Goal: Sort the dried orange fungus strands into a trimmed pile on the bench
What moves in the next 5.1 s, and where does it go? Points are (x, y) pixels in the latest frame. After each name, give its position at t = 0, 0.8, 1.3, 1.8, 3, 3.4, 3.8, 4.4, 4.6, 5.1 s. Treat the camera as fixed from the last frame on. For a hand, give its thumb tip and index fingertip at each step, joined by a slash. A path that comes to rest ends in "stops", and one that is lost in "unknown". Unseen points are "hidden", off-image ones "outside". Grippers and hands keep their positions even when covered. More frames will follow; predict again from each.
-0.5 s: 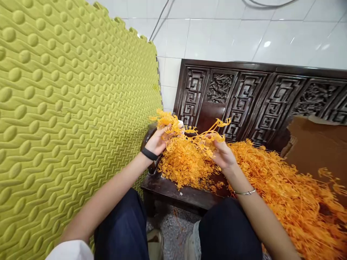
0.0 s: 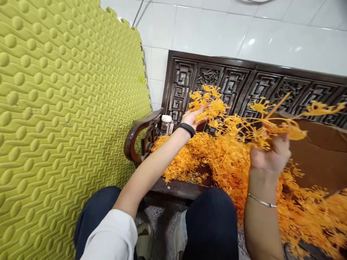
branching orange strand with tufts: (252, 124) outside (220, 124) (141, 165) (146, 221) (152, 198) (155, 190) (156, 189) (156, 188) (158, 184)
left hand: (204, 107)/(202, 106) (261, 134)/(258, 131) (174, 137)/(179, 162) (155, 142)/(158, 151) (175, 200)/(174, 209) (166, 175)/(174, 183) (164, 160)/(172, 166) (171, 163)/(170, 167) (171, 161)/(171, 166) (171, 156)/(171, 158)
right hand: (267, 130)/(277, 128) outside (238, 130)/(234, 126) (159, 198)/(145, 190) (199, 132)/(201, 134) (180, 147)/(183, 134) (170, 155)/(175, 164) (170, 157)/(174, 161) (172, 155)/(175, 159) (174, 148)/(176, 151)

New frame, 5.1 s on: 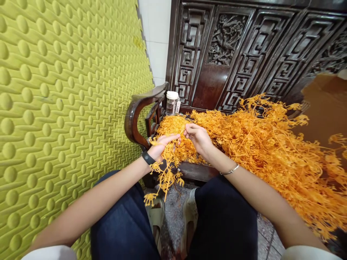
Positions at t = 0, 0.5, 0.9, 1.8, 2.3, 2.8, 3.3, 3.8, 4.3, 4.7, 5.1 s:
branching orange strand with tufts: (167, 168) (162, 195) (160, 198) (161, 219) (162, 218) (162, 209) (157, 166) (157, 164) (166, 169) (175, 169) (176, 186)
small orange tuft: (183, 130) (225, 110) hidden hidden hidden hidden hidden hidden hidden hidden hidden
left hand: (181, 136)/(181, 139) (186, 159)/(182, 167) (189, 184)/(185, 190) (195, 219)/(192, 218) (196, 216)/(192, 215) (193, 195)/(191, 202) (178, 147)/(182, 150) (178, 143)/(177, 149) (180, 138)/(179, 143) (182, 137)/(179, 143) (187, 153)/(183, 160)
right hand: (185, 127)/(186, 130) (216, 111)/(220, 115) (189, 128)/(189, 123) (171, 163)/(172, 138) (169, 157)/(171, 135) (171, 148)/(175, 126) (182, 130)/(182, 131) (178, 141)/(181, 140) (180, 129)/(187, 129) (183, 128)/(186, 128) (194, 120)/(194, 119)

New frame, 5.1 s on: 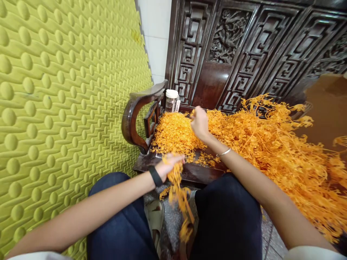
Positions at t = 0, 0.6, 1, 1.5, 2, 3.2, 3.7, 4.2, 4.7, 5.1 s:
branching orange strand with tufts: (178, 191) (177, 193) (167, 189) (169, 181) (164, 191) (168, 183) (177, 169) (180, 160) (182, 194) (182, 174)
small orange tuft: hidden hidden hidden hidden hidden hidden hidden hidden (205, 114) (202, 107)
left hand: (189, 156)/(184, 163) (196, 173)/(193, 173) (182, 168)/(182, 170) (180, 146)/(179, 155) (179, 156)/(182, 169) (171, 138)/(173, 151) (178, 140)/(172, 151) (176, 135)/(171, 145) (177, 150)/(168, 162) (177, 148)/(177, 154)
right hand: (196, 121)/(196, 120) (191, 128)/(191, 121) (183, 138)/(179, 135) (177, 141)/(180, 141) (218, 111)/(218, 113) (173, 142)/(175, 141) (179, 134)/(182, 135) (178, 129)/(181, 129) (200, 111)/(204, 114) (198, 115)/(200, 110)

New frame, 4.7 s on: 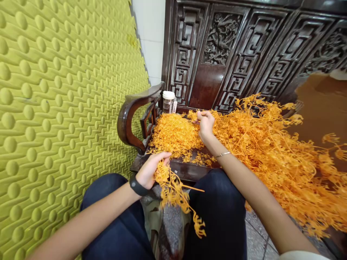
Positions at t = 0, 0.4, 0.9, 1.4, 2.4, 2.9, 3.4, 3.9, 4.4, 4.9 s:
branching orange strand with tufts: (175, 190) (175, 171) (180, 157) (170, 162) (175, 164) (174, 159) (172, 182) (175, 175) (175, 172) (170, 167)
small orange tuft: (198, 113) (195, 107) hidden hidden hidden hidden hidden hidden hidden hidden
left hand: (171, 148)/(161, 160) (170, 147)/(170, 152) (166, 140)/(170, 145) (162, 141)/(162, 149) (171, 144)/(174, 145) (172, 137)/(173, 139) (175, 167)/(177, 171) (173, 156)/(175, 160) (168, 149)/(169, 150) (164, 145)/(163, 149)
right hand: (194, 110)/(198, 113) (191, 114)/(193, 110) (180, 129)/(176, 132) (173, 150)/(175, 146) (172, 138)/(178, 138) (174, 130)/(179, 131) (206, 112)/(211, 110) (207, 112)/(209, 110) (183, 131)/(180, 129) (177, 145)/(175, 140)

